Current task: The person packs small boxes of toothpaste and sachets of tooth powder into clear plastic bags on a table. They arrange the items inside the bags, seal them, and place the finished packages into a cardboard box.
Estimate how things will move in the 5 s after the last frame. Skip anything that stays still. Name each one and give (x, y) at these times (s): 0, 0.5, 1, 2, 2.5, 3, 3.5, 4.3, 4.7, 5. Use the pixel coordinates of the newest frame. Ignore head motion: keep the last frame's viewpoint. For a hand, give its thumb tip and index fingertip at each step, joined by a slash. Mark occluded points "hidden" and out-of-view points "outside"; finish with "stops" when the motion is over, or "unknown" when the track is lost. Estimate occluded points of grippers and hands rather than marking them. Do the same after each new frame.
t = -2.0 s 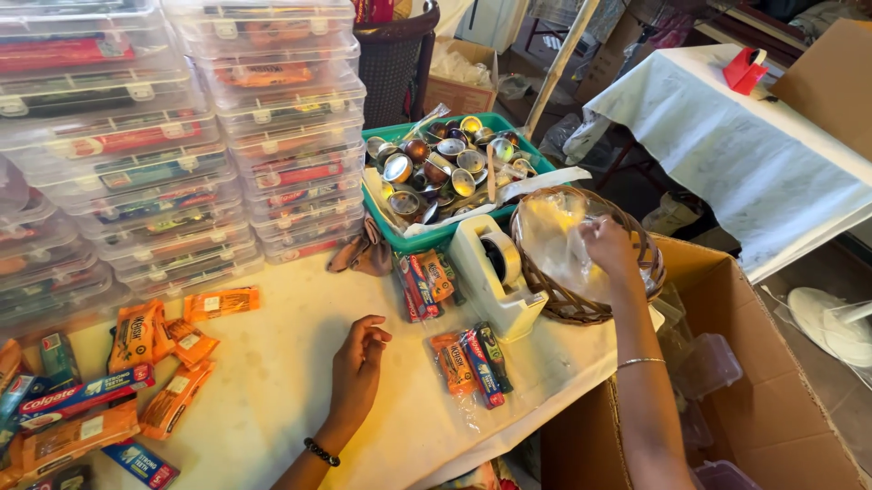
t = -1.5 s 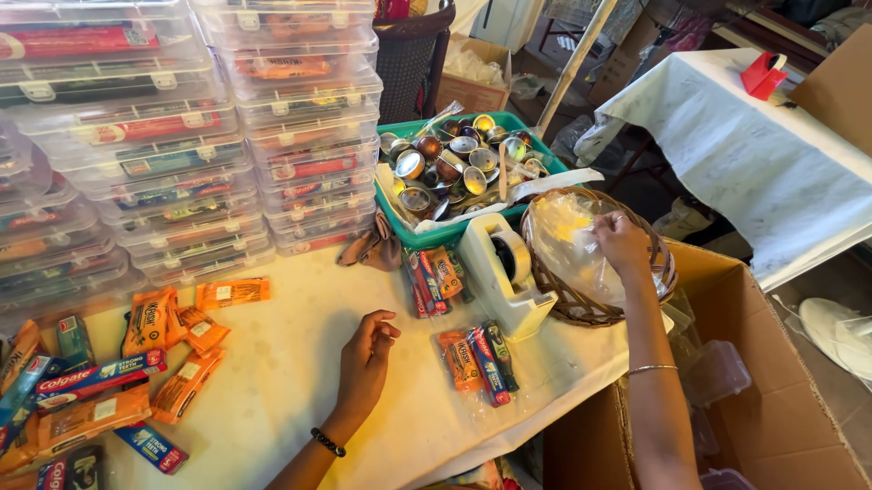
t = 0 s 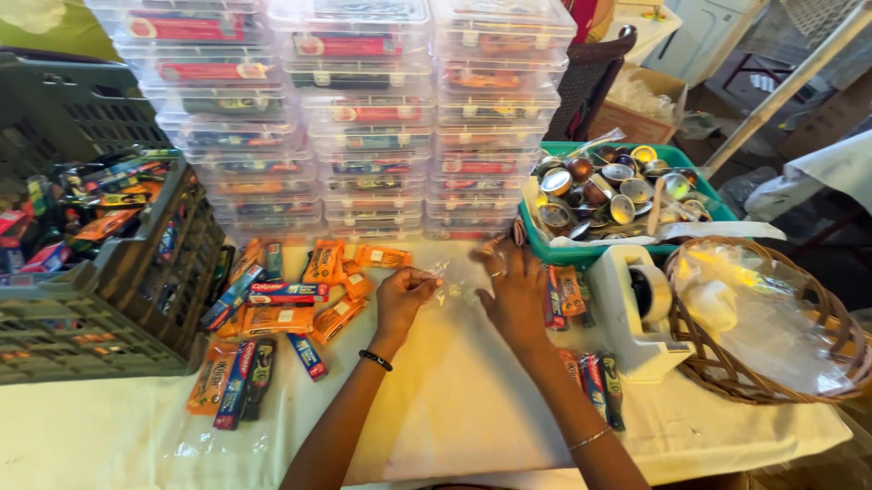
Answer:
clear plastic bag: (461, 279) (458, 268) (422, 287) (458, 310) (439, 282) (444, 298) (451, 290) (460, 294) (468, 299) (471, 301)
red and blue toothpaste box: (287, 293) (287, 293) (287, 293) (287, 293) (290, 293) (448, 283) (501, 286) (482, 325) (489, 331) (485, 340)
left hand: (437, 281)/(433, 279) (458, 304)/(460, 289) (464, 331)/(465, 300) (476, 330)/(475, 296) (471, 312)/(458, 279) (450, 338)/(447, 306) (444, 329)/(460, 306) (450, 319)/(458, 300) (475, 333)/(484, 303) (478, 335)/(482, 304)
right hand: (479, 294)/(488, 247) (497, 280)/(491, 260) (409, 315)/(401, 304) (473, 365)/(471, 351) (318, 314)/(319, 291) (484, 301)/(481, 285) (530, 304)/(526, 292) (507, 348)/(503, 330) (501, 354)/(496, 333) (502, 354)/(489, 341)

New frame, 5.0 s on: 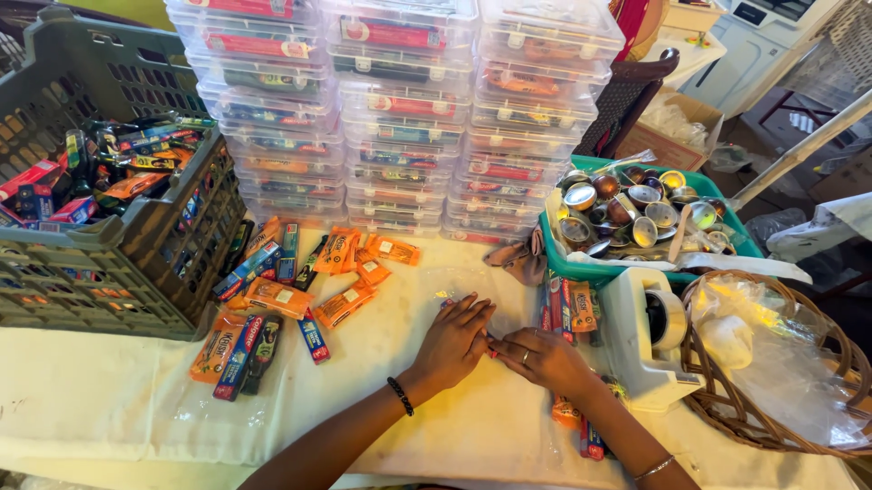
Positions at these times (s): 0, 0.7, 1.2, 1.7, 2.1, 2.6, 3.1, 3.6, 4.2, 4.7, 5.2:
clear plastic bag: (480, 302) (484, 307) (497, 311) (495, 312) (489, 306) (474, 316) (476, 316) (480, 317) (484, 317) stops
red and blue toothpaste box: (489, 343) (470, 304) (473, 290) (471, 295) (468, 284) stops
orange sachet: (338, 250) (338, 250) (338, 250) (338, 250) (338, 250) (340, 240) (411, 302) (433, 347) (436, 348) (468, 322) (480, 315)
left hand: (482, 337)/(490, 306) (498, 349)/(506, 333) (475, 345)/(491, 321) (462, 316)/(460, 280) (454, 305)/(453, 267) (373, 264)/(347, 231) (405, 309)/(410, 303) (411, 369)/(422, 359) (413, 370)/(419, 365) (444, 348)/(458, 335) (436, 360)/(459, 330)
right hand: (504, 359)/(493, 345) (508, 354)/(503, 343) (517, 358)/(518, 353) (499, 386)/(485, 340) (498, 393)/(480, 346) (497, 388)/(478, 352) (501, 387)/(483, 351) stops

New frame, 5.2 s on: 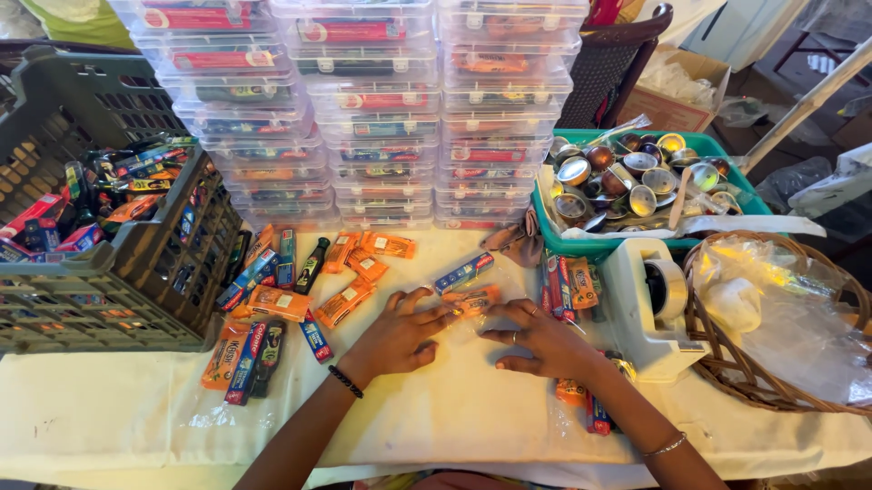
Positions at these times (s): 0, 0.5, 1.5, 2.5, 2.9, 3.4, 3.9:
black sachet: (311, 265) (311, 265) (323, 252) (400, 310) (395, 323) (401, 298) (451, 318)
left hand: (433, 347)/(453, 316) (455, 336)/(457, 307) (333, 275)/(315, 240) (387, 355)/(408, 325) (373, 330)/(379, 323) (385, 309)/(389, 304) (428, 333)/(434, 324)

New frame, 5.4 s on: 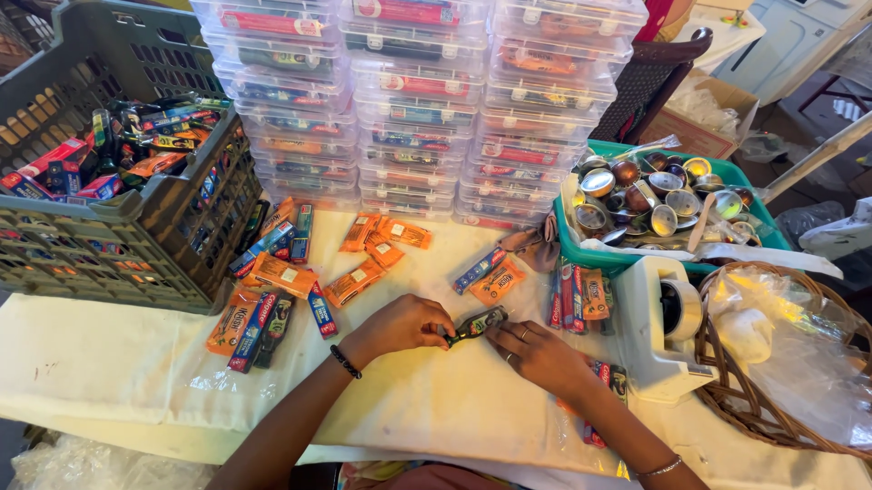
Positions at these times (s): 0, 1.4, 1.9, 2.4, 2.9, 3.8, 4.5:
clear plastic bag: (497, 290) (498, 288) (500, 287) (492, 294) (481, 324) (477, 327) (587, 313)
red and blue toothpaste box: (480, 269) (480, 269) (480, 269) (471, 278) (460, 310) (457, 316) (569, 303)
orange sachet: (497, 282) (497, 282) (497, 282) (490, 290) (483, 316) (477, 318) (590, 303)
black sachet: (477, 325) (514, 299) (515, 298) (508, 304) (503, 329) (499, 325) (612, 319)
left hand: (445, 351)/(448, 337) (461, 346)/(482, 327) (466, 350)/(480, 331) (465, 344)/(476, 319) (450, 303)/(440, 305) (441, 322)/(433, 321) (562, 321)/(552, 320)
right hand: (512, 354)/(490, 330) (511, 362)/(493, 341) (508, 359)/(490, 339) (525, 335)/(515, 323) (520, 334)/(529, 332) (513, 335)/(517, 330) (654, 322)/(661, 317)

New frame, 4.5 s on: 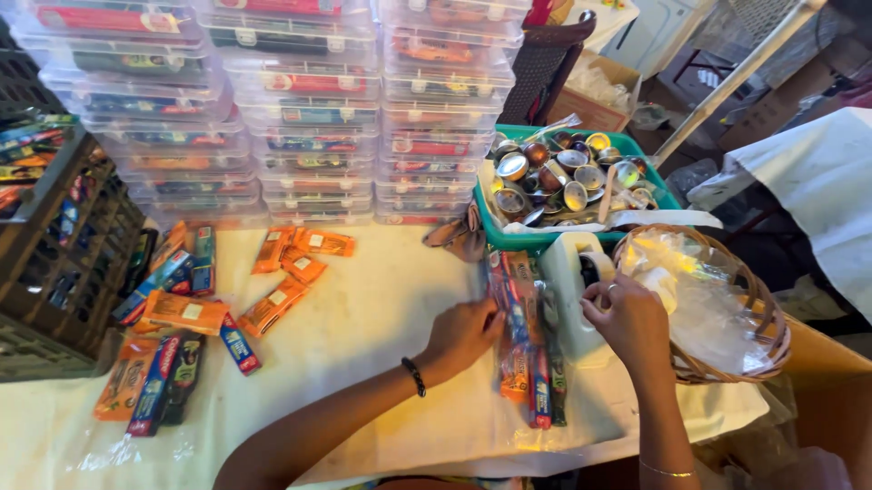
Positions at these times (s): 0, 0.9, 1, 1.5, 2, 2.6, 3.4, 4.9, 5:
clear plastic bag: (523, 305) (540, 314) stops
red and blue toothpaste box: (505, 298) (525, 310) stops
orange sachet: (525, 294) (542, 308) stops
black sachet: (546, 308) (564, 313) stops
clear plastic bag: hidden (683, 280) (681, 276) (684, 287) (688, 290) (703, 298) (724, 288) (695, 287) (695, 288)
small white wad: (657, 287) (657, 287) (657, 287) (657, 287) (668, 282) (681, 275) (680, 308) stops
left hand: (501, 317)/(491, 317) (480, 374)/(481, 372) (481, 375)/(482, 373) (483, 374)/(486, 370) (678, 316)/(677, 284) (688, 293)/(672, 255) (690, 276)/(686, 274) (673, 244)/(669, 243) (668, 238)/(664, 238)
right hand: (584, 303)/(590, 298) (680, 309)/(694, 293) (679, 307)/(694, 282) (677, 309)/(679, 304) (679, 307)/(687, 300) (765, 275)/(753, 268) (758, 253)/(765, 263) (755, 252)/(747, 259) (754, 254)/(747, 260)

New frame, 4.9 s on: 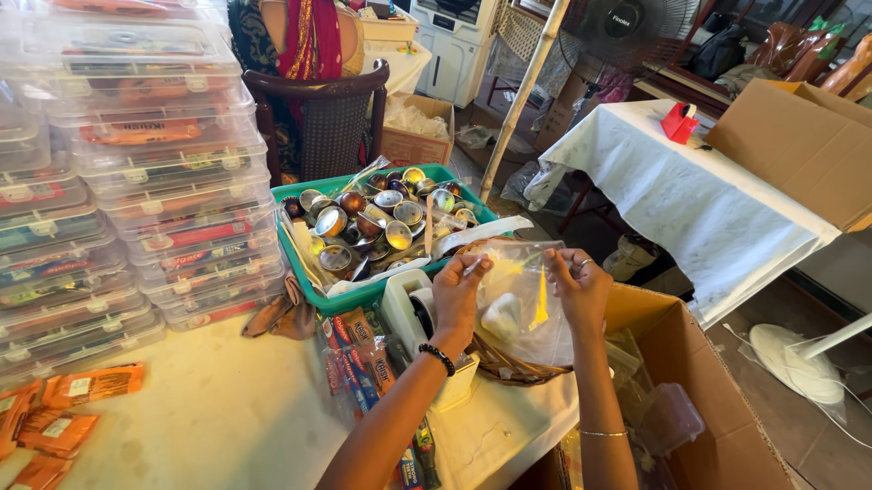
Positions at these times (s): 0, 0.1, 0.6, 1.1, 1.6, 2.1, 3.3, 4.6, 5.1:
clear plastic bag: (518, 297) (518, 297) (514, 290) (514, 292) (524, 304) (348, 374) (251, 394) (235, 404) (242, 396)
left hand: (487, 263)/(486, 262) (481, 259)/(480, 259) (463, 251)/(473, 248) (446, 248)/(462, 240) (454, 267)/(465, 260) (261, 330)/(270, 328) (224, 420)/(219, 416) (212, 411)/(220, 387) (204, 407)/(213, 382)
right hand: (551, 251)/(550, 258) (550, 254)/(550, 260) (550, 258)/(554, 260) (552, 257)/(557, 259) (565, 267)/(566, 266) (398, 334)/(398, 326) (275, 363)/(294, 357) (239, 441)/(248, 431) (260, 432)/(241, 408)

